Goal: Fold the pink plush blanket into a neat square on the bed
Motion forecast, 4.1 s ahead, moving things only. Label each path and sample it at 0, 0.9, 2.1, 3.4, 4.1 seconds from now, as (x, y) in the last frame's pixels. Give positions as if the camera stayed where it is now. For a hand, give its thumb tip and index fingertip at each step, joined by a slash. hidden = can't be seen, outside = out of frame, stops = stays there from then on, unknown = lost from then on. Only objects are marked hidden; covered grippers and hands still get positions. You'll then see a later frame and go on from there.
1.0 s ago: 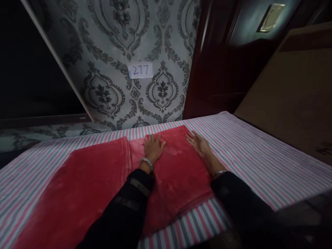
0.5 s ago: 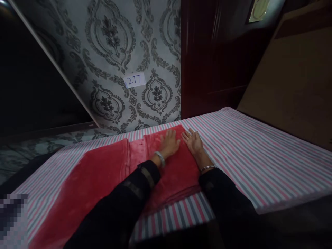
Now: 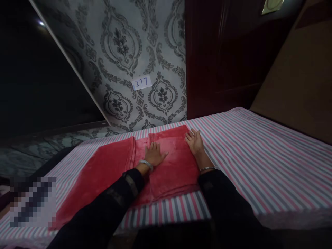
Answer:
left hand: (168, 150)/(160, 143) (161, 143)/(158, 138) (161, 197)/(162, 176) (135, 201)/(127, 184) (137, 209)/(139, 192)
right hand: (198, 131)/(191, 128) (198, 129)/(192, 126) (205, 144)/(198, 143) (203, 144)/(200, 146) (189, 146)/(190, 144)

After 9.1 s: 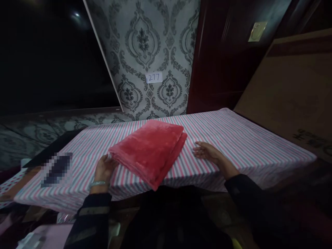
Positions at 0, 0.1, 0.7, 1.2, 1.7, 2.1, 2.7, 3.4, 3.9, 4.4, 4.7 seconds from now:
pink plush blanket: (151, 149) (152, 149) (154, 147) (163, 151) stops
left hand: (112, 152)/(115, 153) (116, 154)/(118, 154) (133, 152)/(128, 144) (133, 148)/(132, 145) (133, 160)/(130, 163) (130, 161)/(127, 165) (128, 163)/(128, 167) (152, 154)/(145, 144) (153, 154)/(146, 144) (141, 156)/(137, 148) (158, 146)/(154, 138)
right hand: (196, 143)/(196, 144) (193, 139)/(193, 140) (176, 124)/(178, 122) (196, 157)/(199, 157) (194, 151)/(200, 157) (194, 155)/(200, 159) (194, 157)/(195, 153) (171, 147)/(173, 138) (171, 147)/(174, 138) (172, 146)/(173, 137) (170, 142)/(169, 135)

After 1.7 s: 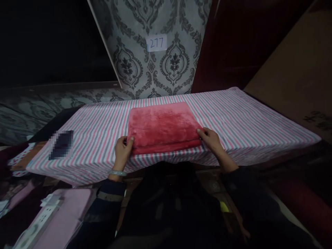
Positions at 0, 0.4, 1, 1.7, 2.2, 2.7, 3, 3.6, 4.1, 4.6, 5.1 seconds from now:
left hand: (134, 138)/(131, 140) (130, 139)/(127, 143) (128, 141)/(129, 144) (152, 133)/(145, 123) (153, 133)/(146, 123) (141, 135)/(136, 126) (158, 125)/(155, 116) (170, 132)/(168, 123) (155, 134)/(151, 125) (172, 112)/(173, 104) (173, 117)/(173, 110)
right hand: (196, 130)/(201, 136) (196, 134)/(201, 137) (195, 136)/(196, 133) (172, 126)/(174, 117) (172, 126)/(175, 118) (173, 125)/(175, 117) (171, 121)/(170, 114) (170, 129)/(168, 122) (170, 128)/(168, 120) (175, 115)/(175, 107) (173, 122)/(174, 114)

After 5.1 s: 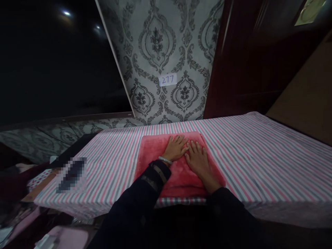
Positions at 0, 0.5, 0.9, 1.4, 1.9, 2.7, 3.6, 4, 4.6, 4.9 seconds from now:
left hand: (187, 147)/(187, 139) (154, 142)/(150, 136) (166, 151)/(162, 141) (167, 151)/(163, 142) (164, 149)/(159, 141) (177, 175)/(175, 161) (157, 174)/(153, 161) (152, 178)/(150, 166) (144, 189)/(146, 175) (163, 187)/(165, 172)
right hand: (188, 153)/(188, 143) (186, 153)/(187, 143) (177, 141)/(177, 132) (181, 141)/(181, 135) (194, 145)/(195, 138) (185, 167)/(185, 156) (204, 178)/(202, 163) (204, 186)/(204, 170) (213, 191)/(209, 176) (195, 186)/(188, 171)

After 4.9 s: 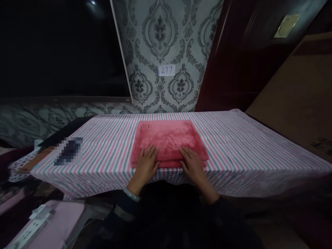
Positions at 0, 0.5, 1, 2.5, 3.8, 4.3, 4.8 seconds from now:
left hand: (156, 161)/(159, 150) (150, 158)/(158, 148) (165, 147)/(164, 136) (149, 158)/(147, 148) (145, 160)/(146, 150) (149, 146)/(154, 141) (174, 136)/(178, 129)
right hand: (183, 160)/(178, 149) (183, 152)/(177, 149) (181, 141)/(180, 134) (136, 137)/(139, 128) (152, 155)/(148, 145) (153, 160)/(150, 148) (163, 159)/(158, 147)

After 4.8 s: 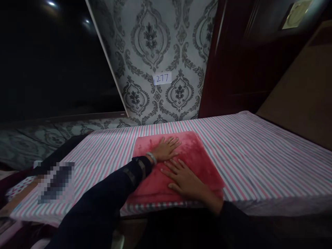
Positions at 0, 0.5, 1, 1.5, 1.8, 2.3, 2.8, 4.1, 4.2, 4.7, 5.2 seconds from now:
left hand: (178, 154)/(182, 144) (176, 153)/(180, 144) (198, 147)/(199, 139) (196, 136)/(195, 134) (197, 132)/(194, 127) (204, 165)/(209, 158) (196, 140)/(195, 134) (170, 146)/(172, 139) (168, 142)/(169, 137) (164, 159)/(164, 148) (159, 195)/(157, 176)
right hand: (167, 187)/(160, 171) (167, 185)/(161, 170) (186, 178)/(183, 162) (187, 181)/(184, 165) (188, 179)/(184, 164) (190, 181)/(187, 171) (191, 181)/(186, 168) (169, 190)/(163, 177) (169, 190)/(163, 177) (171, 188)/(163, 176) (145, 173)/(139, 162)

